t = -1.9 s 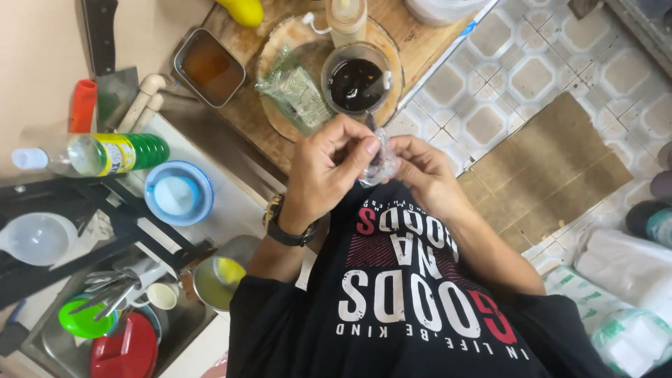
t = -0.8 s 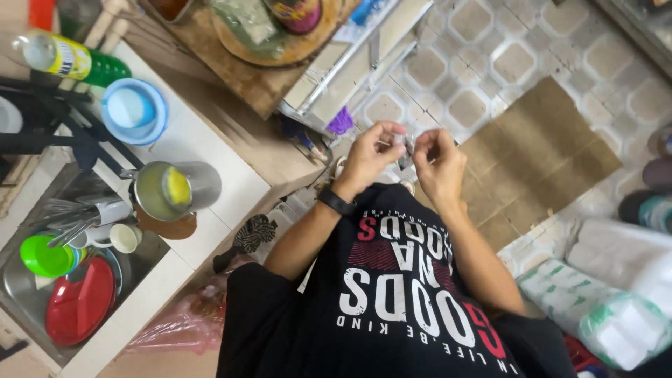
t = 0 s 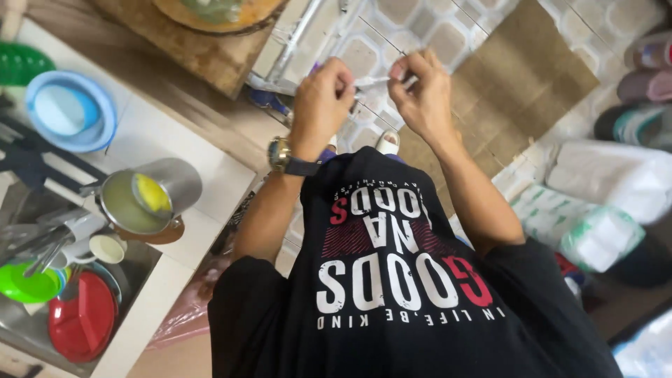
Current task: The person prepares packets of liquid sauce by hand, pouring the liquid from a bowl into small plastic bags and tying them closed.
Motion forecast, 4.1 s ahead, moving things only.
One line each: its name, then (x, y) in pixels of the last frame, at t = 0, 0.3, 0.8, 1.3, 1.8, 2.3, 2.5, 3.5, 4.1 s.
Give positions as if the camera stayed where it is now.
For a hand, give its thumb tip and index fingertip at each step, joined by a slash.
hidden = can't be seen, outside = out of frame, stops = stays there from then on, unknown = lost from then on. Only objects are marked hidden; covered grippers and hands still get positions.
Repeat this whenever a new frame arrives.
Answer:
small clear plastic bag: (362, 88) (370, 75) (390, 69) (437, 50) (509, 65) (454, 54) (477, 46) outside (444, 10)
left hand: (353, 85)/(352, 82) (366, 78)/(364, 70) (379, 61)/(387, 45) (411, 53)/(406, 17) (502, 56)/(529, 39) (504, 52)/outside (501, 42)/(493, 41) (425, 42)/outside (437, 48)/(428, 65)
right hand: (398, 80)/(396, 79) (393, 66)/(397, 57) (416, 55)/(420, 51) (454, 55)/(457, 42) (500, 92)/(512, 33) (446, 62)/(445, 68) (445, 71)/(439, 82) outside outside/(442, 17)

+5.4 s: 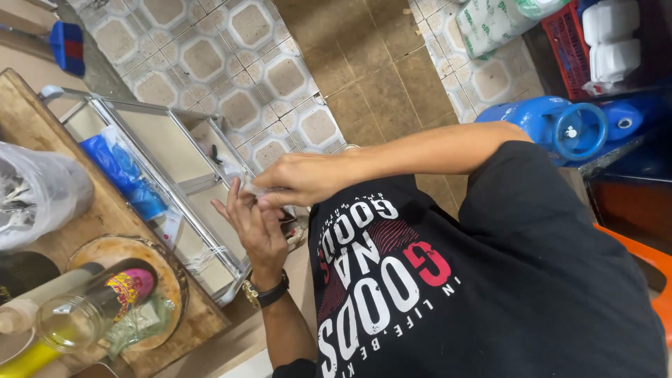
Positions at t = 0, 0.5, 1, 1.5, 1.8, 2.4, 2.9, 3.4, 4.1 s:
small clear plastic bag: (255, 192) (261, 206) (255, 223) (236, 229) (220, 221) (217, 225) (218, 271) (220, 282) (149, 326)
left hand: (272, 208)/(272, 197) (291, 210)/(285, 209) (263, 215)/(264, 216) (243, 228)/(246, 229) (245, 234)/(253, 232) (242, 238)/(253, 235) (211, 269)/(223, 252) (209, 287)/(199, 290) (156, 330)/(159, 333)
right hand: (264, 209)/(270, 205) (267, 217)/(272, 229) (286, 243)/(294, 237) (287, 228)/(290, 222) (217, 216)/(214, 209) (213, 226)/(208, 226) (160, 265)/(168, 259) (169, 289)/(171, 282) (159, 318)/(158, 318)

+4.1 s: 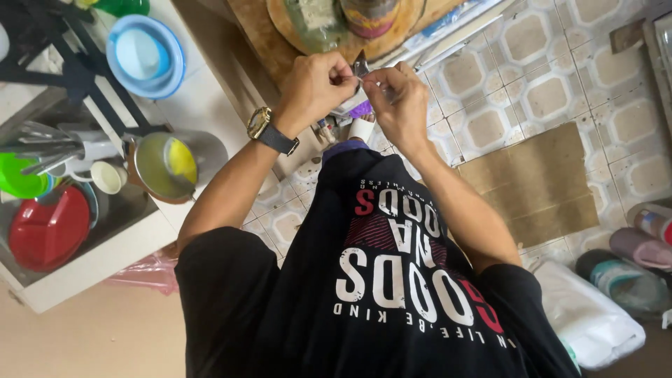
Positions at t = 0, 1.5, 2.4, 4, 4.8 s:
small clear plastic bag: (361, 71) (323, 21) (321, 14) (330, 22) hidden
left hand: (354, 79)/(351, 83) (312, 15)/(321, 9) (319, 11)/(317, 6) (322, 14)/(324, 13) (309, 15)/outside
right hand: (368, 84)/(368, 83) (322, 24)/(328, 23) (317, 17)/(324, 7) (328, 22)/(332, 24) outside

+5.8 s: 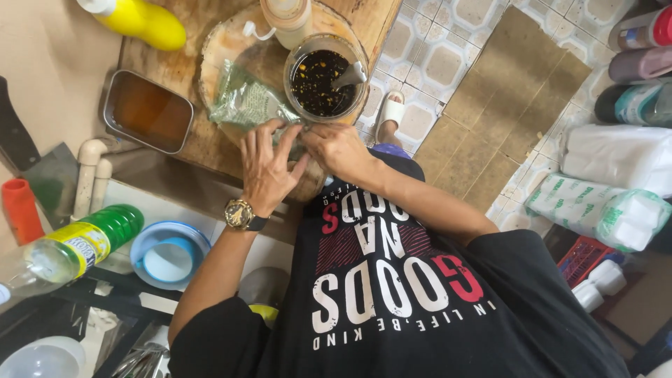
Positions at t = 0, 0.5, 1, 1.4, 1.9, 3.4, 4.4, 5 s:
small clear plastic bag: hidden (363, 172) (403, 163) (444, 143) (511, 102) (422, 116) (405, 129) (415, 128)
left hand: (300, 151)/(296, 126) (293, 138)/(290, 119) (358, 166)/(384, 156) (412, 125)/(414, 129) (471, 117)/(460, 115) (405, 120)/(403, 123) (399, 139)/(400, 126) (393, 122)/(401, 109)
right hand: (305, 143)/(314, 150) (388, 150)/(383, 163) (447, 144)/(442, 157) (485, 139)/(482, 133) (574, 116)/(586, 108) (447, 115)/(455, 109) (410, 135)/(417, 117) (418, 148)/(439, 126)

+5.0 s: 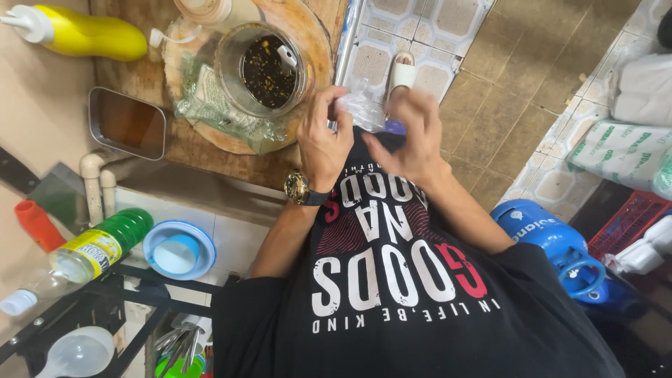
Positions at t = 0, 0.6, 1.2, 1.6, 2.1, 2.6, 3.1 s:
small clear plastic bag: (362, 107) (339, 113) (282, 158) (206, 141) (206, 148) (191, 143) (193, 141)
metal ladle: (287, 59) (287, 59) (287, 59) (287, 59) (287, 59) (277, 54) (249, 81)
left hand: (337, 104)/(342, 89) (329, 121)/(332, 106) (273, 154)/(273, 154) (197, 148)/(181, 147) (184, 141)/(182, 147) (168, 134)/(166, 144) (167, 131)/(165, 140)
right hand: (364, 130)/(382, 103) (355, 141)/(343, 135) (294, 182)/(283, 164) (251, 164)/(235, 160) (235, 153)/(247, 123) (257, 74)/(260, 69) (209, 99)/(215, 88)

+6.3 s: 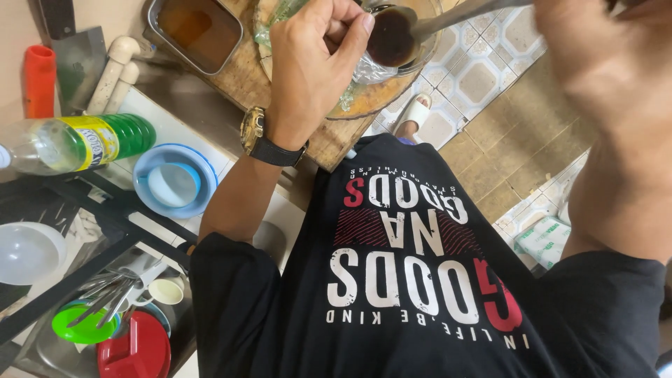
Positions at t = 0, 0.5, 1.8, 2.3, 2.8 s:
small clear plastic bag: (372, 63) (369, 54) (377, 42) (369, 48) (367, 59)
metal ladle: hidden (422, 33) (438, 25) (447, 23) hidden
left hand: (367, 16)/(358, 30) (358, 11)/(354, 28) (364, 11)/(360, 26) (356, 13)/(357, 25) (359, 11)/(363, 17)

